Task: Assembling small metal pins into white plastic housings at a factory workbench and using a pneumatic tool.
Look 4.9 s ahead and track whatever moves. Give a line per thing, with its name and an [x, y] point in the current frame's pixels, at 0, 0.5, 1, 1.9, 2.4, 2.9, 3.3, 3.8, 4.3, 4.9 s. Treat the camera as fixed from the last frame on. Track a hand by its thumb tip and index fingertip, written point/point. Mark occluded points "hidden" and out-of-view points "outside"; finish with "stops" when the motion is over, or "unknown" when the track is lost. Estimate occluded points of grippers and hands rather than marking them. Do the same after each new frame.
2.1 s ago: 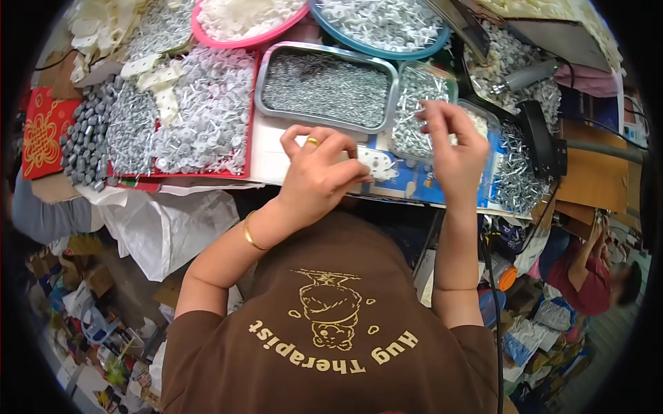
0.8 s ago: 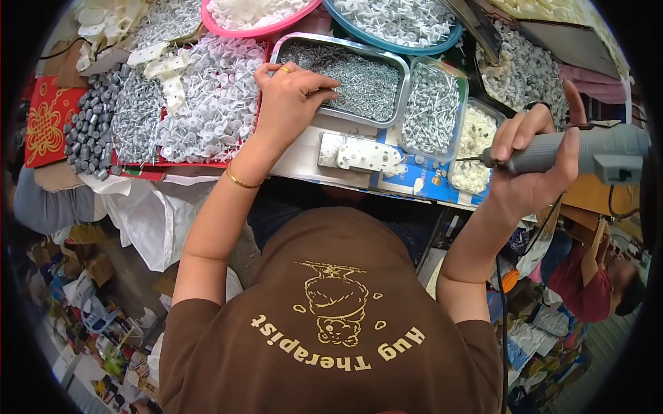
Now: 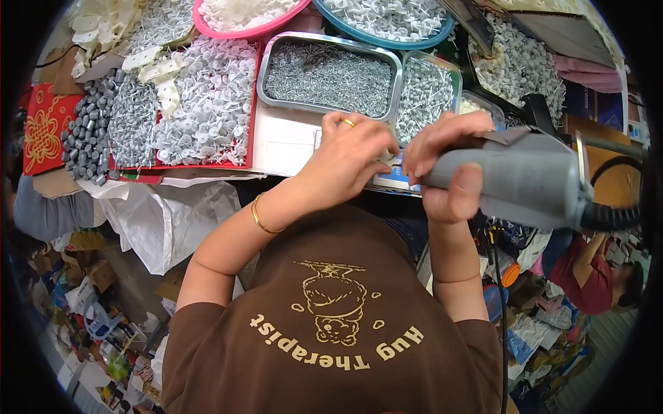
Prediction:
grey electric screwdriver: [502, 176] [503, 159] [452, 118] [345, 160] [406, 165] [567, 82] [534, 70] stops
assembled white plastic gearbox: [387, 160] [387, 160] [387, 160] [371, 155] [363, 152] [205, 150] hidden hidden hidden hidden
white plastic housing base: [162, 69] [162, 69] [162, 69] [162, 69] [162, 69] [162, 69] [162, 69] [162, 69] [270, 114] [359, 152]
left hand: [387, 170]/[384, 158] [381, 168]/[384, 144] [347, 168]/[334, 143] [345, 169]/[344, 143] [349, 168]/[357, 135] [186, 167]/[193, 125] [130, 166]/[127, 150] [142, 96]/[140, 88] [238, 134]/[240, 124] [338, 169]/[349, 155]
right hand: [468, 170]/[433, 128] [463, 149]/[430, 122] [406, 134]/[386, 110] [301, 177]/[326, 141] [431, 156]/[395, 126] [561, 68]/[564, 77] [526, 99]/[529, 95] [503, 167]/[509, 161] [491, 182]/[499, 178] [466, 140]/[463, 121]

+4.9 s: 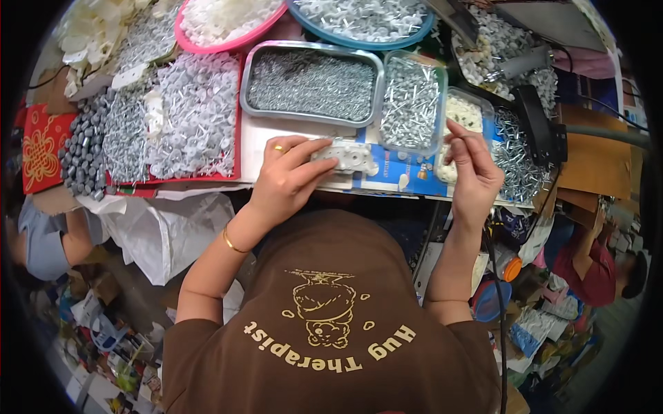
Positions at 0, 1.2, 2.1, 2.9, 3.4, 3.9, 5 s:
long metal axle: [450, 135] [352, 182] stops
white plastic gear with shaft: hidden hidden hidden hidden hidden [368, 66] [320, 121]
left hand: [325, 175]/[335, 160] [337, 173]/[331, 169] [205, 96]/[197, 100] [342, 160]/[340, 153] [285, 95]/[286, 88] [234, 28]/[231, 27] [290, 122]/[295, 117]
right hand: [453, 138]/[449, 119] [385, 148]/[390, 136] [374, 149]/[372, 143] [394, 68]/[396, 62] [385, 10]/[394, 13] [371, 78]/[372, 67] [323, 119]/[327, 115]

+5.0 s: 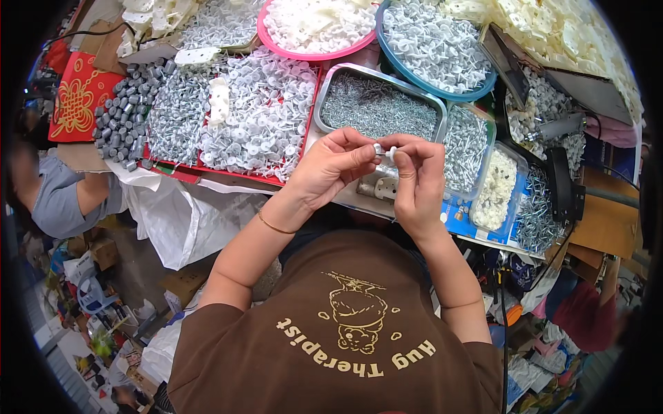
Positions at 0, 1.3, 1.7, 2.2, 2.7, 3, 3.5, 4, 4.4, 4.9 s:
small pale grey gear with pin: hidden hidden hidden [343, 84] [393, 153] hidden hidden hidden hidden hidden
small white gear on metal pin: hidden hidden hidden hidden hidden hidden hidden hidden [525, 135] [507, 130]
left hand: [363, 146]/[367, 142] [397, 192]/[395, 182] [226, 31]/[215, 30] [338, 88]/[332, 84] [385, 156]/[384, 147] [377, 198]/[384, 192] [388, 192]/[385, 186] [178, 123]/[176, 114] [175, 108]/[170, 99] [303, 144]/[305, 131]
right hand: [397, 152]/[400, 149] [384, 120]/[390, 113] [413, 145]/[416, 140] [419, 135]/[420, 130] [405, 152]/[412, 141] [420, 169]/[428, 157] [403, 190]/[404, 174] [437, 167]/[442, 151] [522, 133]/[528, 139] [520, 137]/[520, 139]

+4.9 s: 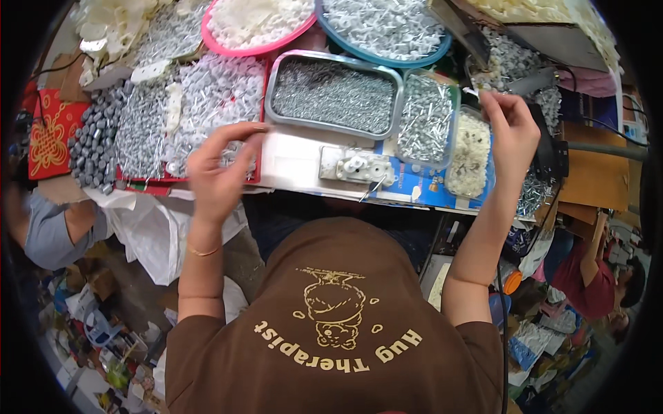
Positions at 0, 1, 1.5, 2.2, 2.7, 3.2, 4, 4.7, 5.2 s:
white plastic housing cover: hidden hidden hidden [435, 95] [446, 126] [443, 164] [364, 168] [363, 167] [369, 169]
small white gear on metal pin: [472, 92] [361, 169] hidden hidden hidden hidden hidden hidden hidden
grey metal flywheel: hidden hidden hidden [114, 123] [356, 166] [383, 171] hidden hidden hidden
left hand: [256, 138]/[257, 125] [348, 186]/[346, 182] [311, 157]/[298, 134] [122, 123]/[113, 123] [351, 179]/[346, 151] [377, 186]/[383, 160] [338, 176]/[332, 171] [347, 188]/[344, 160] [355, 186]/[354, 157]
right hand: [487, 97]/[488, 100] [368, 172]/[370, 166] outside [447, 109]/[450, 91] [436, 132]/[442, 105] [436, 160]/[438, 146] [367, 182]/[366, 153] [370, 182]/[369, 152] [383, 185]/[386, 156]

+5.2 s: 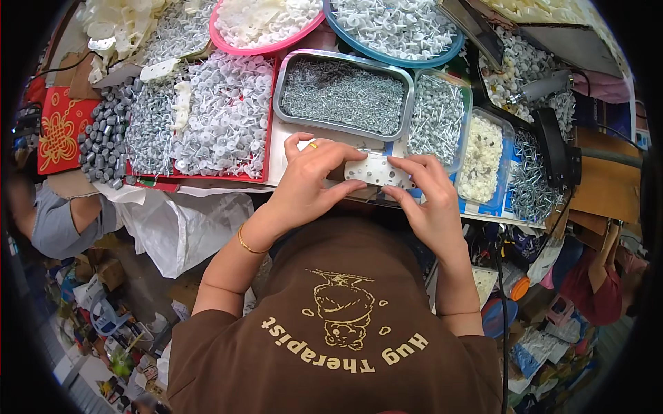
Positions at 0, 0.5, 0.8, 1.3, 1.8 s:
left hand: [362, 187]/[362, 158] [359, 187]/[359, 158] [358, 189]/[358, 159] [361, 191]/[375, 156] [353, 182]/[364, 156]

